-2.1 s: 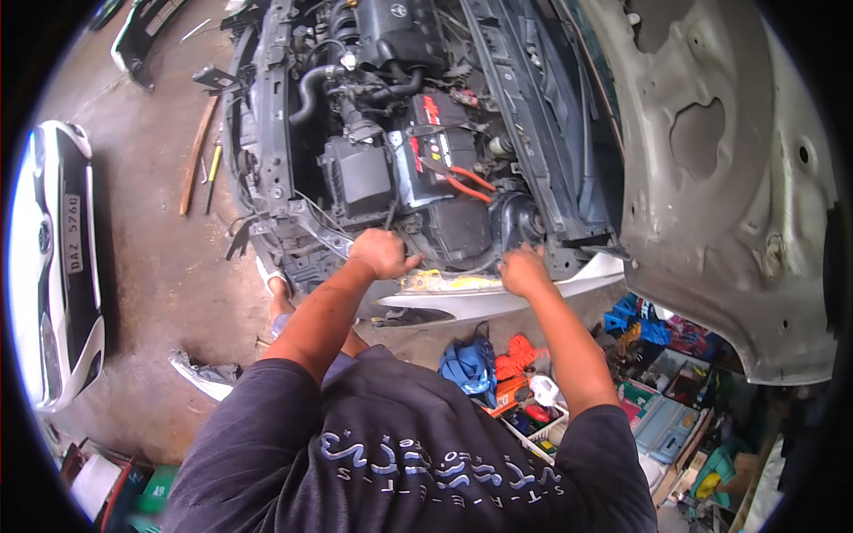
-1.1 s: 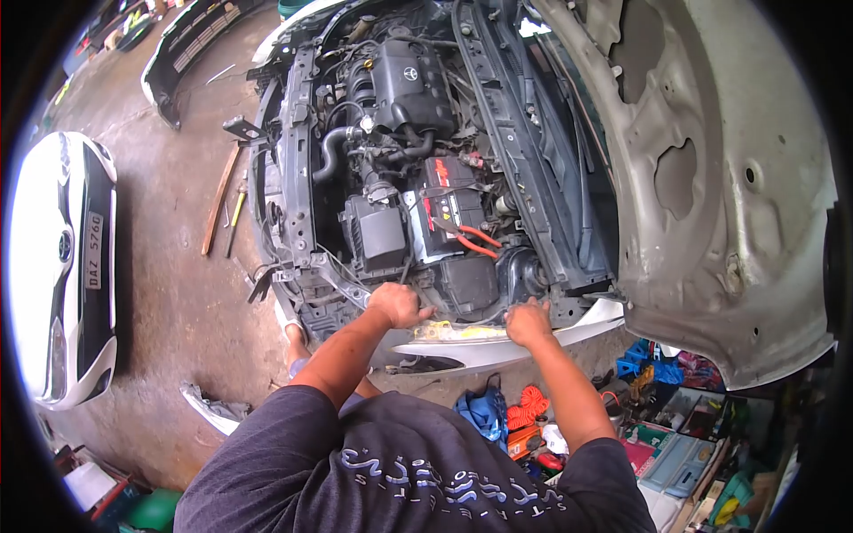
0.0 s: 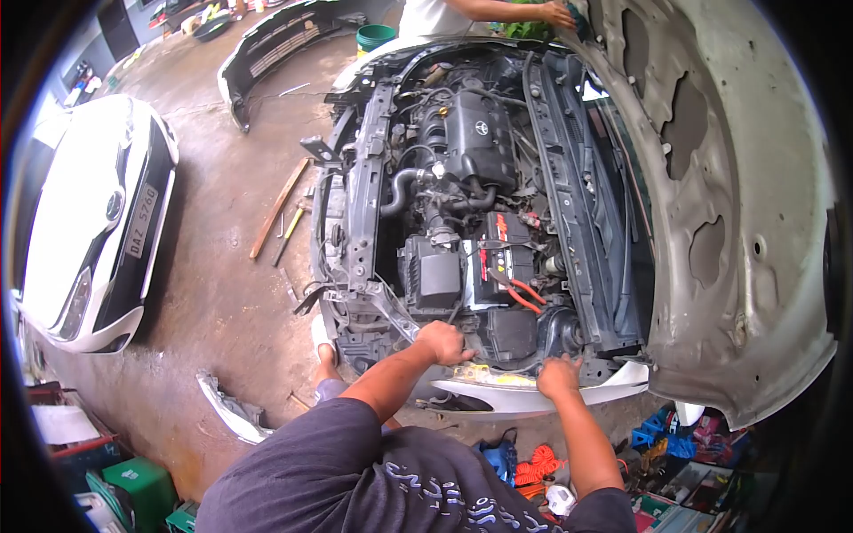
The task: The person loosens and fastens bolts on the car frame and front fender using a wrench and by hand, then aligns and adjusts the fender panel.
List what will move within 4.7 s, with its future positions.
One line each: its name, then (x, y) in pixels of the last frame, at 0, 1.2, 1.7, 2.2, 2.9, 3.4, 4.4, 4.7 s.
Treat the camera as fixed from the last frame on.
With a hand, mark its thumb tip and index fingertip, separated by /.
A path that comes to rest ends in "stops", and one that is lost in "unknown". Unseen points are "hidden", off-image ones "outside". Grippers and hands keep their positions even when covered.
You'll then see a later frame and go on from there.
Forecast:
metal ratchet wrench: hidden (536, 357) (534, 370) (542, 359) (540, 367) (538, 368) (556, 370) (551, 356)
left hand: (476, 355)/(448, 352) (533, 366)/(531, 358) (536, 374)/(526, 372) (544, 366)/(530, 355) (542, 367)/(529, 367) (539, 373)/(524, 369) (574, 375)/(573, 365) (572, 357)/(565, 348)
right hand: (542, 370)/(548, 368) (506, 494)/(511, 494) (475, 514)/(476, 516) (480, 510)/(482, 511) (478, 508)/(479, 509) (477, 510)/(478, 511) (465, 508)/(466, 510) (474, 506)/(475, 508)

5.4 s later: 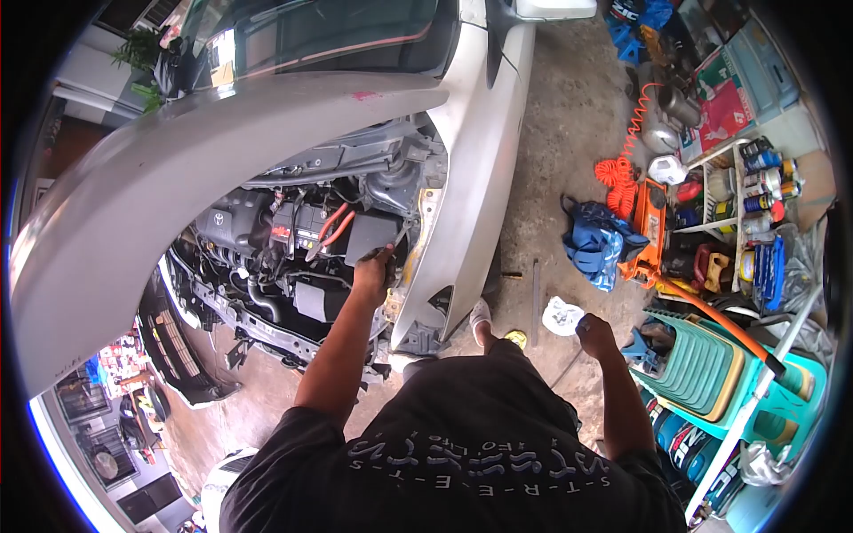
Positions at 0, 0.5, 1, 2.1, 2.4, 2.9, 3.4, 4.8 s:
left hand: (389, 249)/(393, 253) (406, 247)/(412, 254) (390, 220)/(389, 216) (409, 258)/(408, 255) (409, 258)/(408, 253) (397, 253)/(399, 251) (385, 240)/(382, 239) (389, 251)/(395, 256)

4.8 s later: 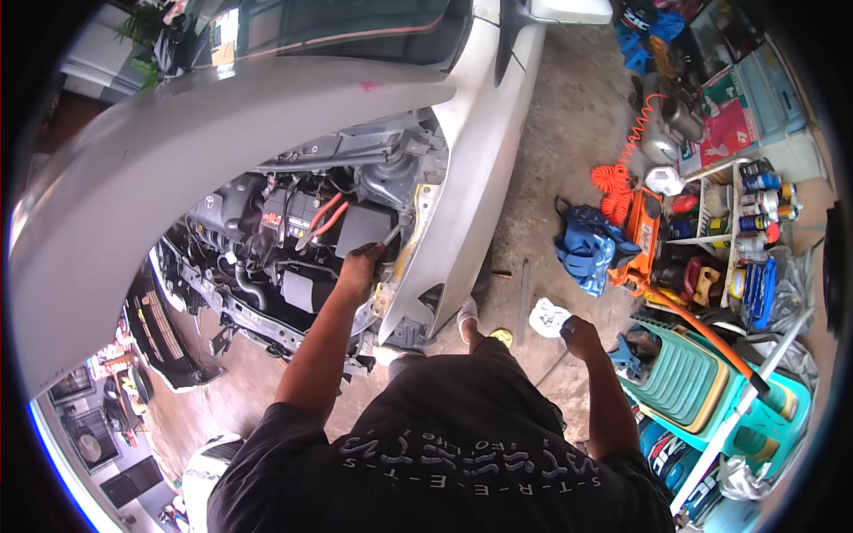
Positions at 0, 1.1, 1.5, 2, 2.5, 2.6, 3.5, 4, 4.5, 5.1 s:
metal ratchet wrench: (392, 236) hidden hidden (389, 242) (391, 245) (392, 246) (396, 208) (390, 234) (399, 243) (382, 217)
left hand: (382, 245)/(388, 251) (427, 171)/(417, 168) (421, 173)/(412, 171) (375, 251)/(381, 245) (380, 254)/(386, 248) (384, 255)/(390, 251) (402, 169)/(400, 171) (382, 251)/(381, 249) (394, 255)/(398, 264) (372, 214)/(373, 217)

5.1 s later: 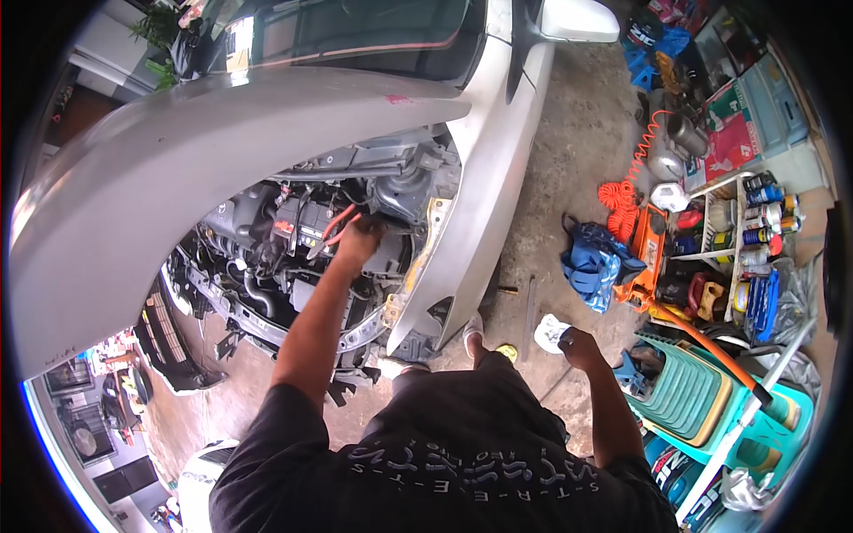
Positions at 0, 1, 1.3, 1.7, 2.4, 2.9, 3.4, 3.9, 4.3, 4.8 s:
metal ratchet wrench: (395, 229) (414, 257) (415, 256) (422, 251) (411, 258) (394, 239) (400, 214) (401, 220) (393, 244) (395, 243)
left hand: (385, 226)/(385, 229) (408, 266)/(412, 274) (411, 261)/(417, 268) (426, 259)/(430, 268) (411, 266)/(413, 278) (388, 246)/(376, 244) (395, 195)/(398, 194) (385, 208)/(384, 205) (382, 245)/(384, 248) (436, 161)/(429, 156)
right hand: (559, 344)/(562, 337) (559, 338)/(562, 332) (558, 337)/(562, 329) (487, 286)/(490, 271) (423, 252)/(424, 236) (427, 252)/(422, 229) stops

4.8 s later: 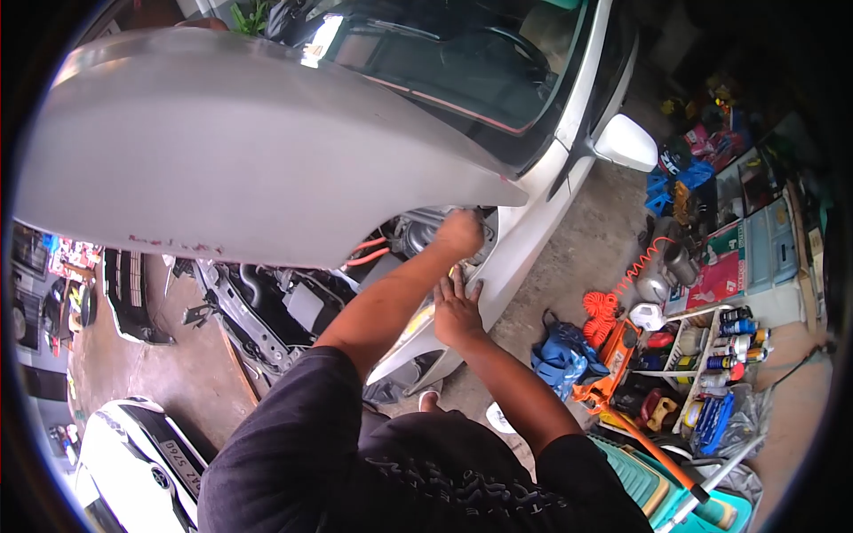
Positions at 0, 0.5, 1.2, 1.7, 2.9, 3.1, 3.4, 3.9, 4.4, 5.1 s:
metal ratchet wrench: (411, 287) (414, 287) hidden hidden (431, 274) (431, 285) (430, 285) (429, 286) (427, 286) (420, 287)
left hand: (478, 230)/(472, 224) (401, 286)/(406, 283) (416, 297)/(415, 303) (420, 321)/(416, 319) (423, 256)/(421, 256) (425, 268)/(421, 268) (428, 272)/(426, 272) (437, 264)/(434, 256) (417, 282)/(416, 284) (414, 281)/(412, 291)
right hand: (442, 307)/(440, 281) (455, 309)/(446, 281) (446, 317)/(437, 279) (446, 325)/(435, 286) (442, 320)/(442, 286) (442, 323)/(439, 283) (440, 320)/(436, 280) (446, 310)/(440, 273) (455, 307)/(443, 280) (448, 310)/(436, 280)

